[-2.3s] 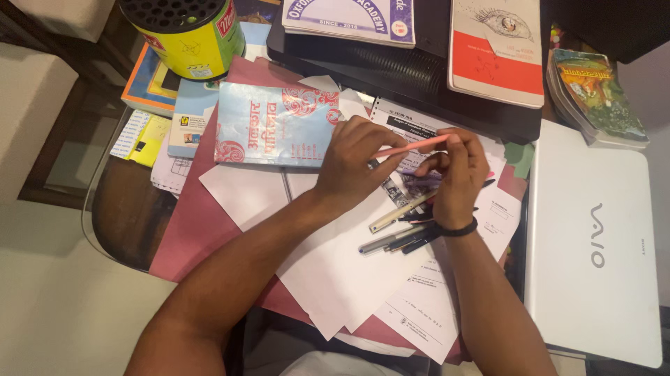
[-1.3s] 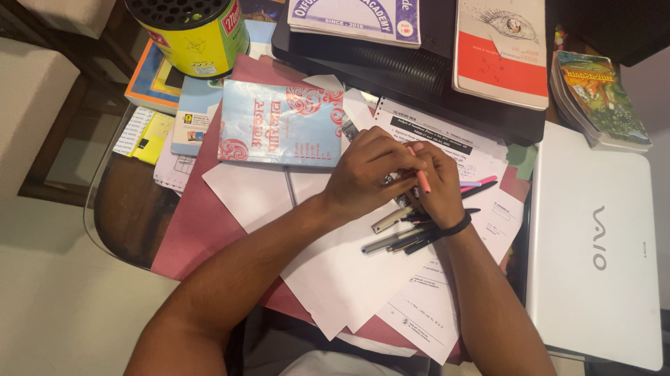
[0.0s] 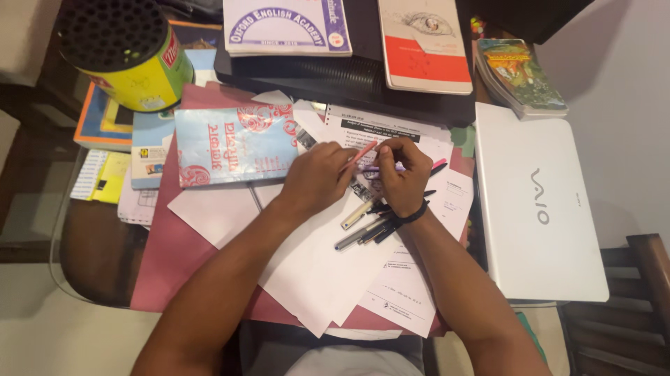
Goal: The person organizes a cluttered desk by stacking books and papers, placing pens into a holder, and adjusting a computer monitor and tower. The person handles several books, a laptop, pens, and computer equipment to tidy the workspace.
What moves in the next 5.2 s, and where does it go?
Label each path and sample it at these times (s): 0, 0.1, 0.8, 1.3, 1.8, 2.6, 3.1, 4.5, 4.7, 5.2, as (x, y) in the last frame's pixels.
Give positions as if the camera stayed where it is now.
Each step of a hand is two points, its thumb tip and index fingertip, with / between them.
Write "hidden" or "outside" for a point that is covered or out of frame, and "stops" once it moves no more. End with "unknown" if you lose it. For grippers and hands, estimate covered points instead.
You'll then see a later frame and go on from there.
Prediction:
salmon pink pen: (361, 154) (358, 161) (360, 145) (378, 186) (378, 186) (378, 186) (378, 186) (378, 186) (378, 186) hidden
white VAIO laptop: (538, 204) (538, 204) (538, 204) (538, 204) (538, 204) (548, 206) (552, 206) (571, 241) (564, 231) (347, 203)
left hand: (355, 169)/(353, 158) (354, 173)/(351, 165) (362, 169)/(359, 161) (437, 217)/(435, 204) (479, 230)/(476, 215) (482, 230)/(480, 203) (488, 232)/(485, 208) (517, 267)/(525, 210) (488, 248)/(500, 193) (314, 133)/(338, 106)
right hand: (385, 147)/(381, 150) (389, 148)/(384, 152) (406, 241)/(405, 234) (542, 227)/(548, 220) (573, 222)/(580, 212) (544, 224)/(588, 186) (545, 223)/(581, 189) (594, 267)/(614, 250) (613, 279)/(624, 268) (418, 305)/(394, 264)

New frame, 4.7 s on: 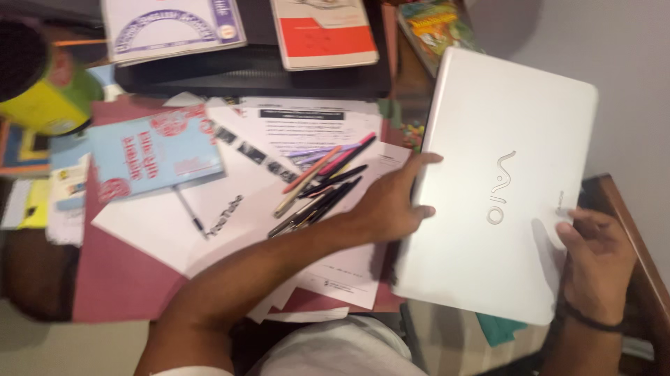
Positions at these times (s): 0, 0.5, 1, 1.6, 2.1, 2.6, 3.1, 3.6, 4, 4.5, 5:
white VAIO laptop: (498, 188) (285, 186) (248, 184) (245, 184) (231, 181) stops
green illustrated paperback book: (438, 31) (438, 31) (438, 31) (438, 31) (438, 31) (438, 31) (450, 34) (464, 49) (458, 105) (461, 127) (471, 128)
left hand: (431, 215)/(437, 159) (243, 123)/(266, 92) (225, 126)/(249, 103) (226, 113)/(233, 101) (278, 189)/(279, 188) (330, 192)/(335, 193) (370, 177)/(376, 174) (363, 174)/(363, 172) (376, 180)/(382, 173) (441, 160)/(434, 138) (433, 179)/(442, 137)
right hand: (562, 229)/(573, 218) (355, 280)/(336, 243) (267, 294)/(262, 250) (300, 273)/(282, 249) (343, 239)/(340, 240) (404, 181)/(409, 172) (437, 94)/(463, 58) (442, 100)/(465, 76) (426, 155)/(454, 133) (480, 120)/(494, 111) (488, 111)/(490, 105)

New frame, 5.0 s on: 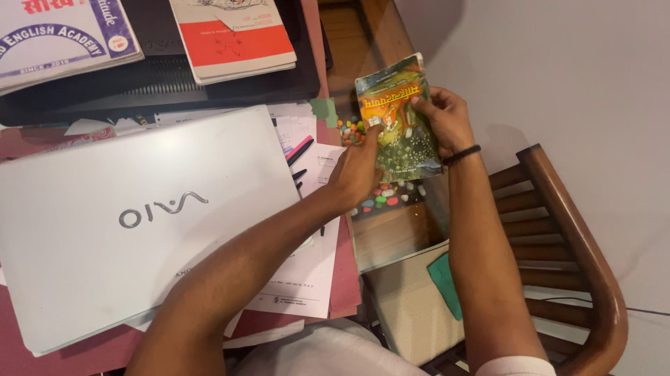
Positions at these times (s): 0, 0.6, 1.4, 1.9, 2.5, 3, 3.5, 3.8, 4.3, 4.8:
green illustrated paperback book: (399, 120) (411, 127) (414, 109) (409, 103) (411, 102) (403, 81) (400, 81) (404, 76) (412, 78) (412, 78)
left hand: (375, 175)/(376, 132) (398, 144)/(382, 118) (406, 124)/(381, 101) (409, 111)/(380, 88) (403, 115)/(388, 85) (391, 99)/(383, 78) (389, 94)/(381, 77) (381, 105)/(384, 96) (193, 181)/(202, 171) (8, 245)/(2, 232)
right hand: (413, 100)/(414, 94) (441, 104)/(432, 105) (429, 69)/(424, 76) (426, 62)/(432, 62) (445, 102)/(444, 87) (438, 82)/(440, 60) (432, 80)/(441, 58) (408, 67)/(417, 56) (266, 148)/(266, 145) (151, 208)/(135, 199)

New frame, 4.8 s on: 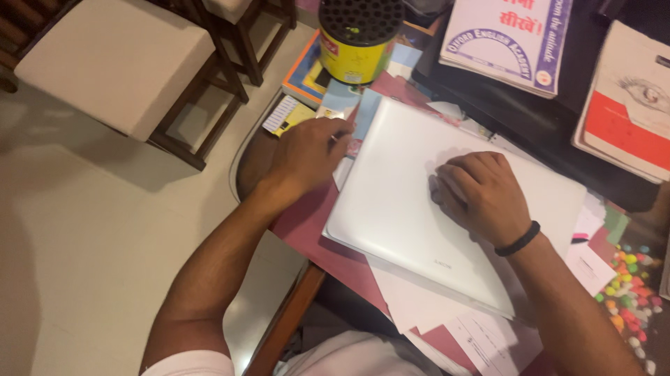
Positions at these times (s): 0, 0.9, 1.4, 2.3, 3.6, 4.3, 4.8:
black book with golden clock cover: hidden (330, 77) (340, 67) (309, 8) (606, 320) (604, 337) (607, 339)
yellow pen holder with black perforated top: (358, 37) (356, 37) (376, 29) (373, 64) hidden hidden hidden
left hand: (347, 140)/(348, 129) (329, 87)/(320, 86) (323, 71)/(318, 64) (223, 21)/(219, 14) (639, 286)/(651, 272) outside outside
right hand: (439, 185)/(441, 173) (346, 72)/(380, 23) (366, 60)/(405, 27) (399, 49)/(402, 31) outside outside outside

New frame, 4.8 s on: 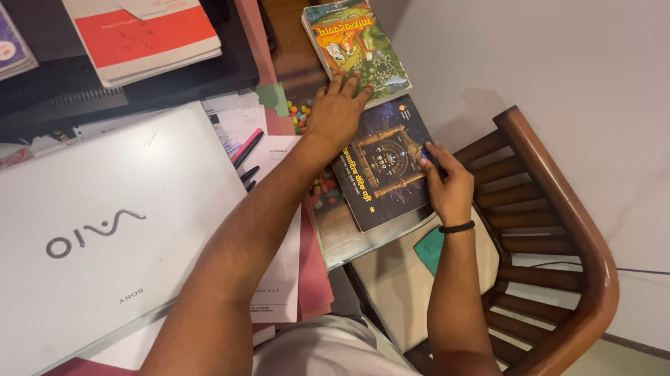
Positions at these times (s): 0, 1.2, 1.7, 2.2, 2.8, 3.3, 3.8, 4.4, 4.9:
green illustrated paperback book: (356, 54) (346, 37) (341, 47) stops
black book with golden clock cover: (385, 162) (375, 144) (373, 144) (358, 144) stops
left hand: (354, 106)/(368, 85) (345, 91)/(357, 68) (320, 109)/(320, 102) (96, 209)/(95, 196) outside outside outside outside outside
right hand: (420, 160)/(428, 143) (410, 140)/(417, 125) (414, 137)/(427, 126) (245, 160)/(243, 152) outside outside outside outside outside

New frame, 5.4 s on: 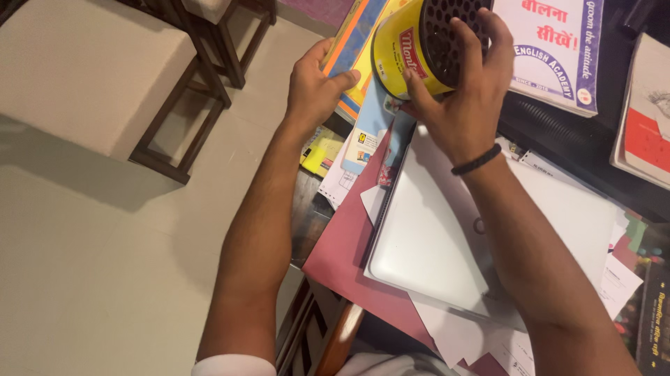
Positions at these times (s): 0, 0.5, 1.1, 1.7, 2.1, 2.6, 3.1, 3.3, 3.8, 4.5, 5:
yellow pen holder with black perforated top: (429, 47) (419, 47) (405, 50) (379, 80) (363, 62) (344, 42) (344, 42) hidden hidden hidden hidden
orange, blue and yellow book: (361, 47) (348, 32) (277, 2) (326, 1) (444, 7) (587, 130) outside outside outside outside outside
left hand: (355, 73)/(349, 41) (329, 45)/(309, 5) (246, 18)/(218, 2) (278, 21)/(273, 5) (393, 57)/(365, 8) (528, 206)/(498, 145) outside/(662, 309) outside outside outside outside
right hand: (415, 76)/(458, 29) (406, 80)/(449, 34) (395, 84)/(421, 28) (387, 84)/(406, 33) (525, 59)/(493, 44) (613, 189)/(620, 179) outside outside outside outside outside

